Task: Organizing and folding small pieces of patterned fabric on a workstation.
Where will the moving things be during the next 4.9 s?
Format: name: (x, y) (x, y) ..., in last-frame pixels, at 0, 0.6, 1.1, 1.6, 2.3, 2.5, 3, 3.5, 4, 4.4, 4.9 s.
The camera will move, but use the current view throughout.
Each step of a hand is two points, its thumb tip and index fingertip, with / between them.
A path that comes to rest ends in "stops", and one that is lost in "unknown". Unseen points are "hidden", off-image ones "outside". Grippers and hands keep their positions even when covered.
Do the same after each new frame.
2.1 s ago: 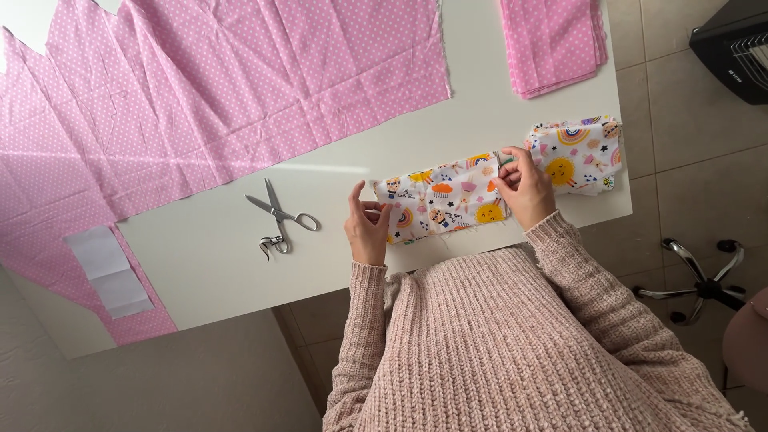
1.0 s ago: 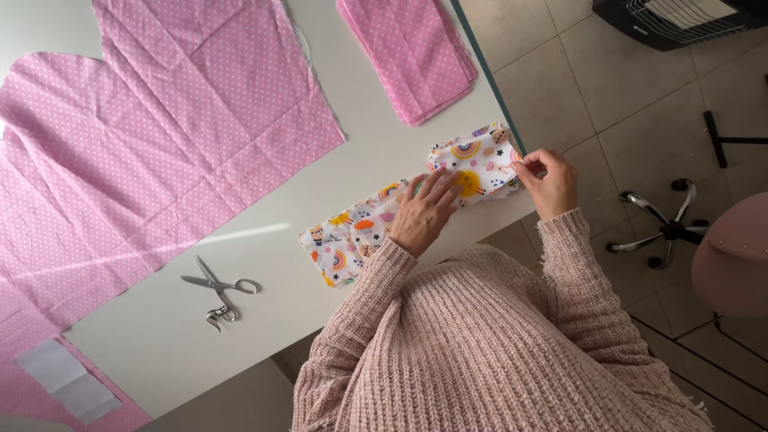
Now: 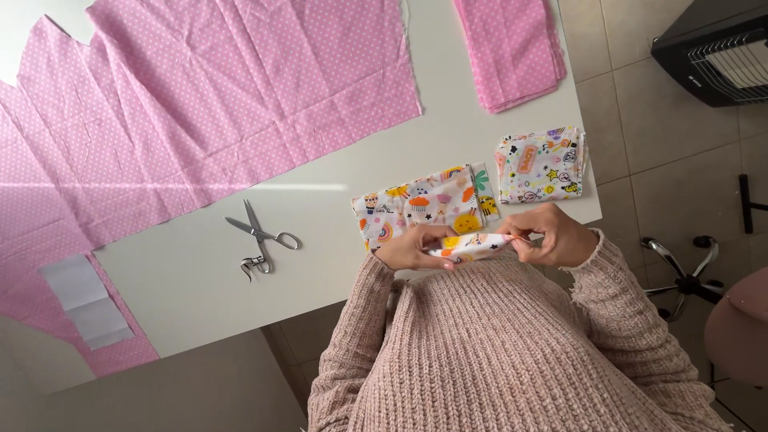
sun and rainbow print fabric piece: (470, 247) (403, 214) (404, 210) (427, 190) stops
stack of doodle print fabric pieces: (541, 166) (541, 166) (541, 166) (541, 166) (527, 159) (530, 156) (527, 184) (528, 169) stops
left hand: (448, 266)/(458, 248) (373, 222)/(370, 213) (369, 228)/(364, 232) (404, 214)/(395, 216) (497, 211)/(513, 185) (497, 210)/(515, 182) (492, 190)/(523, 177) (514, 150)/(522, 129) (515, 141)/(495, 130) (465, 150)/(473, 135) (468, 141)/(472, 125)
right hand: (512, 241)/(524, 247) (457, 184)/(465, 164) (464, 194)/(469, 161) (580, 168)/(588, 155) (546, 177)/(565, 162) (545, 174)/(583, 137) (562, 206)/(548, 194) (557, 180)/(567, 161) (557, 172)/(568, 150) (481, 166)/(501, 157) (510, 153)/(515, 155)

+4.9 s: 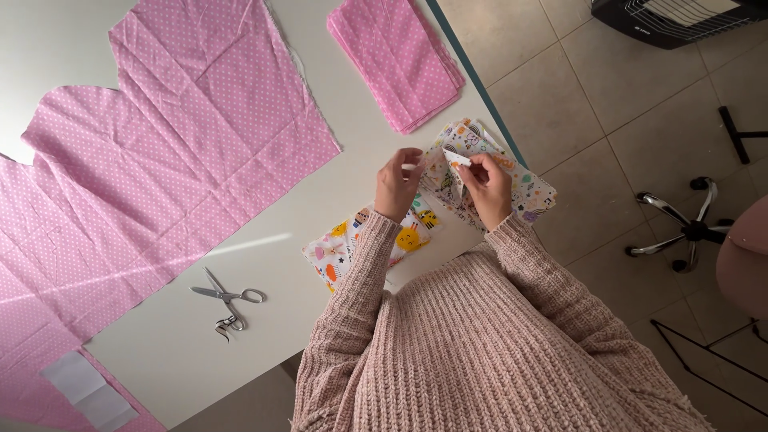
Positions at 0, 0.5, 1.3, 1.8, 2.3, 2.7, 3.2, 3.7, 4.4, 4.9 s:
large pink polka-dot fabric: (151, 174) (151, 174) (151, 174) (151, 174) (123, 205) (108, 236) stops
sun and rainbow print fabric piece: (353, 242) (353, 242) (353, 242) (327, 240) (321, 256) (321, 256) (292, 227) (309, 217) stops
stack of doodle print fabric pieces: (490, 176) (488, 165) (490, 165) (480, 190) (442, 237) (469, 239) (436, 235) (443, 224) (458, 218) (459, 217)
left hand: (419, 164)/(418, 148) (454, 163)/(444, 144) (444, 151)/(437, 130) (378, 231)/(369, 201) (268, 204)/(248, 177) (278, 206)/(251, 179) (328, 236)/(324, 203) (398, 235)/(378, 232) (400, 233)/(396, 234) (400, 226)/(389, 224)
right hand: (459, 168)/(465, 167) (497, 160)/(498, 161) (488, 188)/(484, 167) (460, 216)/(445, 195) (449, 248)/(410, 252) (473, 251)/(449, 254) (435, 249)/(419, 256) (448, 246)/(431, 253) (466, 240)/(445, 248) (467, 240)/(447, 247)

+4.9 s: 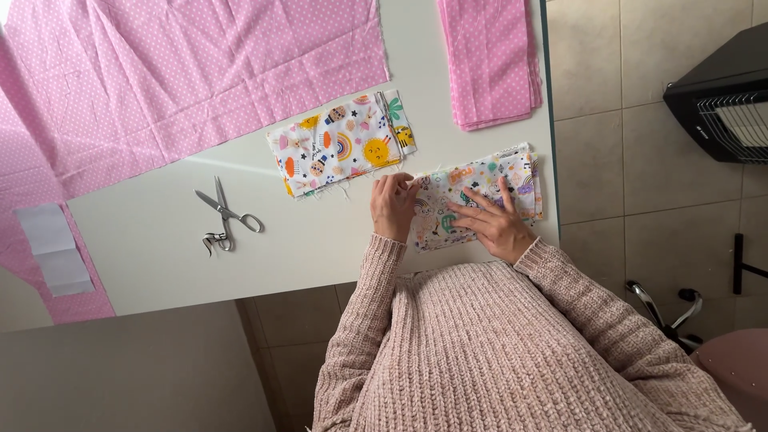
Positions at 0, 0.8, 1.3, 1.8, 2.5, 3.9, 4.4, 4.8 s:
doodle print fabric piece: hidden (349, 239) (326, 242) (321, 231) stops
doodle print fabric piece: hidden hidden hidden hidden hidden (474, 199) (475, 198) (471, 180)
left hand: (418, 185)/(409, 179) (285, 273)/(295, 278) (309, 274)/(319, 267) (411, 193)/(393, 179) (416, 190)/(403, 195) (424, 185)/(409, 169) (429, 182)/(421, 178) (441, 198)/(442, 199)
right hand: (473, 222)/(454, 221) (391, 250)/(383, 238) (368, 267)/(366, 251) (432, 186)/(432, 170) (425, 187)/(421, 176) (510, 180)/(523, 180) (509, 177)/(520, 177) (497, 186)/(501, 150)

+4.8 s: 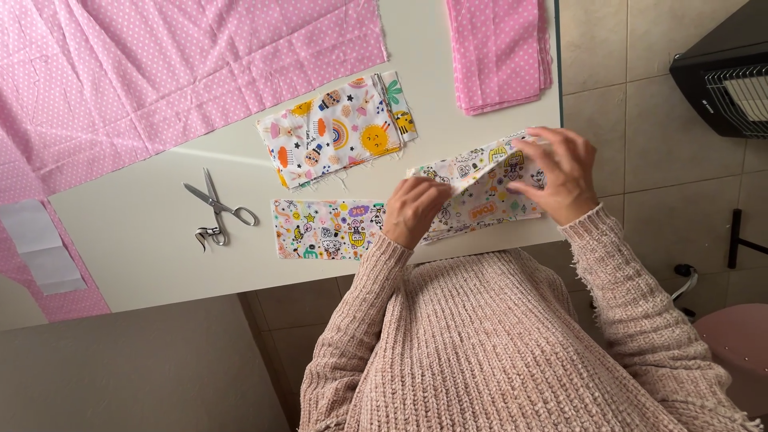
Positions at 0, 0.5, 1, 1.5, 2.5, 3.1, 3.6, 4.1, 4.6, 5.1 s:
doodle print fabric piece: (482, 172) (488, 185) (475, 183) (472, 183) (465, 181) (470, 189) (469, 195) (472, 198) (389, 238) (347, 226)
left hand: (452, 191)/(452, 192) (427, 222)/(436, 227) (443, 217)/(450, 215) (411, 190)/(407, 169) (415, 182)/(406, 179) (422, 192)/(404, 179) (421, 200)/(412, 203) (419, 212)/(411, 179) (327, 249)/(319, 242) (271, 227)/(251, 221)
right hand: (508, 177)/(514, 139) (537, 187)/(536, 184) (530, 201)/(526, 198) (529, 194)/(526, 194) (510, 199)/(526, 184) (520, 212)/(532, 194) (448, 182)/(441, 156) (446, 192)/(445, 188) (416, 232)/(414, 220) (381, 215)/(381, 203)

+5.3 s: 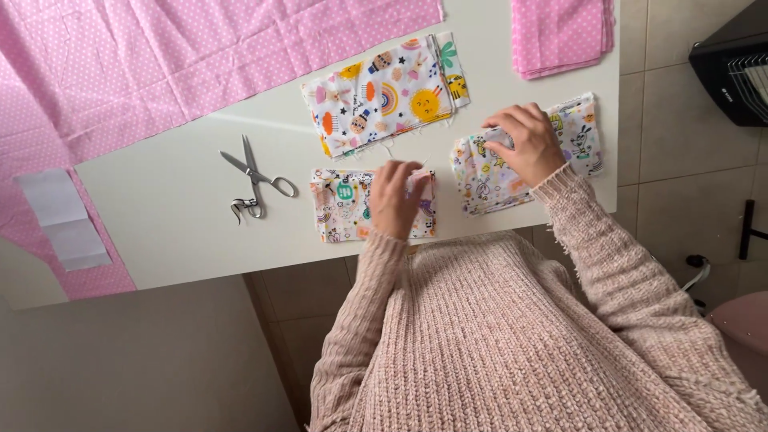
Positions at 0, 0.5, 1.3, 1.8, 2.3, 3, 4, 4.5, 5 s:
doodle print fabric piece: hidden (533, 157) (534, 159) (534, 157) (536, 157) (557, 149) (415, 192) (385, 202) (385, 197)
left hand: (426, 173)/(420, 163) (469, 167)/(467, 143) (473, 156)/(467, 153) (465, 154)/(471, 149) (470, 157)/(472, 152) (510, 167)/(517, 155) (366, 227)/(372, 229) (322, 234)/(341, 224) (410, 214)/(406, 183)
right hand: (488, 140)/(487, 122) (490, 155)/(492, 151) (488, 155)/(488, 148) (497, 161)/(495, 160) (480, 153)/(475, 138) (604, 131)/(597, 128) (474, 206)/(464, 201) (440, 213)/(427, 214) (473, 186)/(478, 152)

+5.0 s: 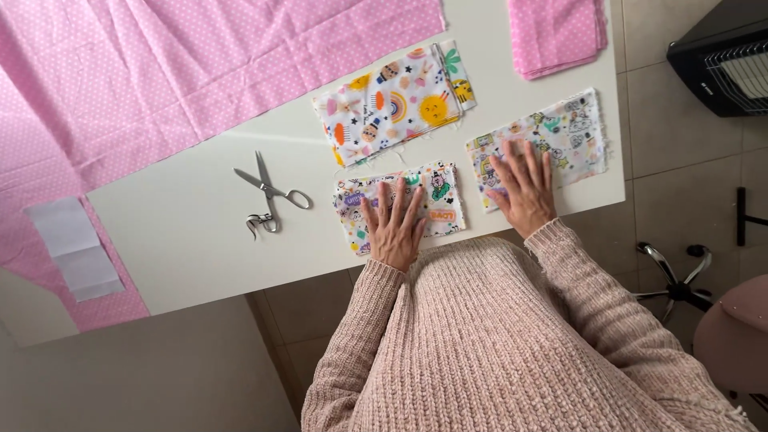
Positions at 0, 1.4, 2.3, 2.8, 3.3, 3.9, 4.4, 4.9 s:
doodle print fabric piece: hidden (560, 152) (566, 173) (558, 158) (561, 155) (555, 156) (549, 139) (508, 200)
left hand: (427, 218)/(422, 187) (535, 164)/(546, 151) (528, 171)/(520, 161) (510, 165)/(496, 139) (540, 152)/(525, 137) (532, 152)/(531, 149) (535, 156)/(532, 153) (447, 201)/(442, 196)
right hand: (487, 187)/(491, 153) (597, 123)/(614, 97) (620, 140)/(623, 128) (605, 122)/(612, 110) (602, 125)/(613, 109) (561, 139)/(564, 116) (573, 136)/(577, 125) (554, 170)/(558, 161)

